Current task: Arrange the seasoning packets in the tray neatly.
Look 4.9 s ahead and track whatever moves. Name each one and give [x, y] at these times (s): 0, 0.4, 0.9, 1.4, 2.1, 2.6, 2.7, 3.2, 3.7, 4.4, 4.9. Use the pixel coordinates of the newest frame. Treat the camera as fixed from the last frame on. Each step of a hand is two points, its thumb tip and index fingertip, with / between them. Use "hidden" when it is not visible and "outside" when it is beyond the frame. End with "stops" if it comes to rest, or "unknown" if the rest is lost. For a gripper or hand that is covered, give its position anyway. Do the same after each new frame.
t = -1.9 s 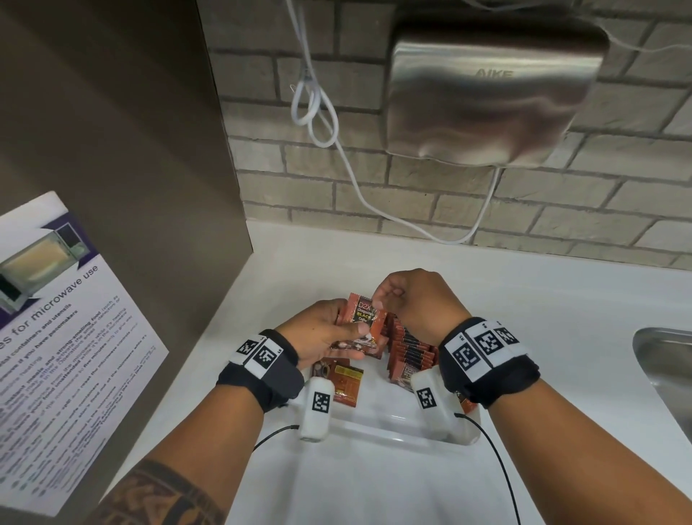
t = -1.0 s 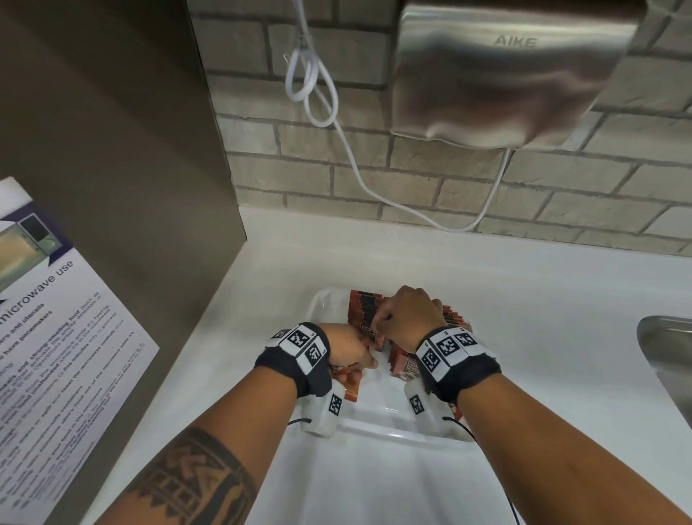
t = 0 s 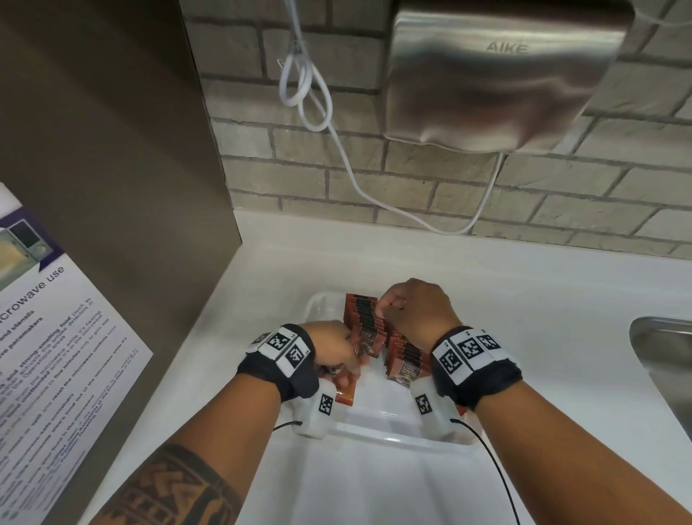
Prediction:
orange-red seasoning packet: [339, 375] [364, 320] [368, 328] [370, 342] [369, 342] [370, 345] [370, 345] [370, 345] [370, 345] hidden hidden
orange-red seasoning packet: [345, 392] [345, 392] [345, 392] [345, 392] [345, 392] [345, 392] [345, 392] [345, 387] [345, 390] [365, 368] [386, 345]
orange-red seasoning packet: [316, 372] [316, 372] [316, 372] hidden hidden hidden hidden [329, 391] [333, 403] [335, 374] [336, 349]
left hand: [360, 372]/[359, 369] [368, 339]/[371, 330] [369, 347]/[339, 354] [360, 364]/[358, 359] [363, 367]/[362, 361] [364, 368]/[359, 364] [358, 364]/[351, 362] [331, 360]/[323, 363] [328, 379]/[321, 369] [362, 361]/[373, 335] [323, 336]/[340, 329]
right hand: [385, 306]/[377, 312] [368, 308]/[373, 306] [385, 301]/[373, 309] [375, 325]/[370, 333] [373, 331]/[371, 338] [380, 314]/[376, 321] [383, 312]/[376, 318] [331, 419]/[352, 402] [327, 422]/[350, 400] [367, 322]/[363, 342] [390, 332]/[390, 316]

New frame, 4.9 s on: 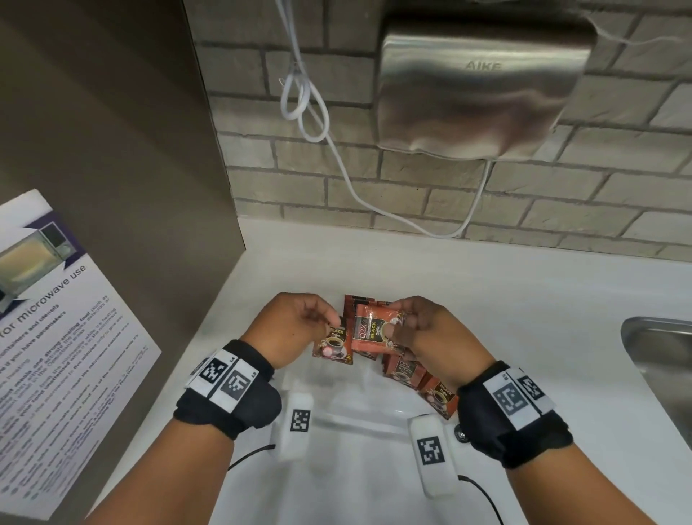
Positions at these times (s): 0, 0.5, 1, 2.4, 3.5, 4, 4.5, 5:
orange-red seasoning packet: [375, 328] [359, 333] [365, 331] [369, 343] hidden hidden hidden hidden
orange-red seasoning packet: [334, 343] [330, 356] [314, 361] [339, 384] [365, 323] [367, 344] [370, 352] [375, 351]
left hand: [322, 331]/[337, 325] [349, 330]/[344, 335] [323, 335]/[329, 320] [349, 363]/[355, 364] [360, 342]/[360, 316] [353, 364]/[342, 368] [355, 375]/[347, 376] [363, 372]/[350, 371]
right hand: [385, 327]/[384, 312] [372, 317]/[371, 298] [378, 308]/[375, 310] [373, 331]/[376, 332] [386, 300]/[372, 309] [371, 328]/[366, 335] [369, 339]/[371, 341] [377, 327]/[373, 336]

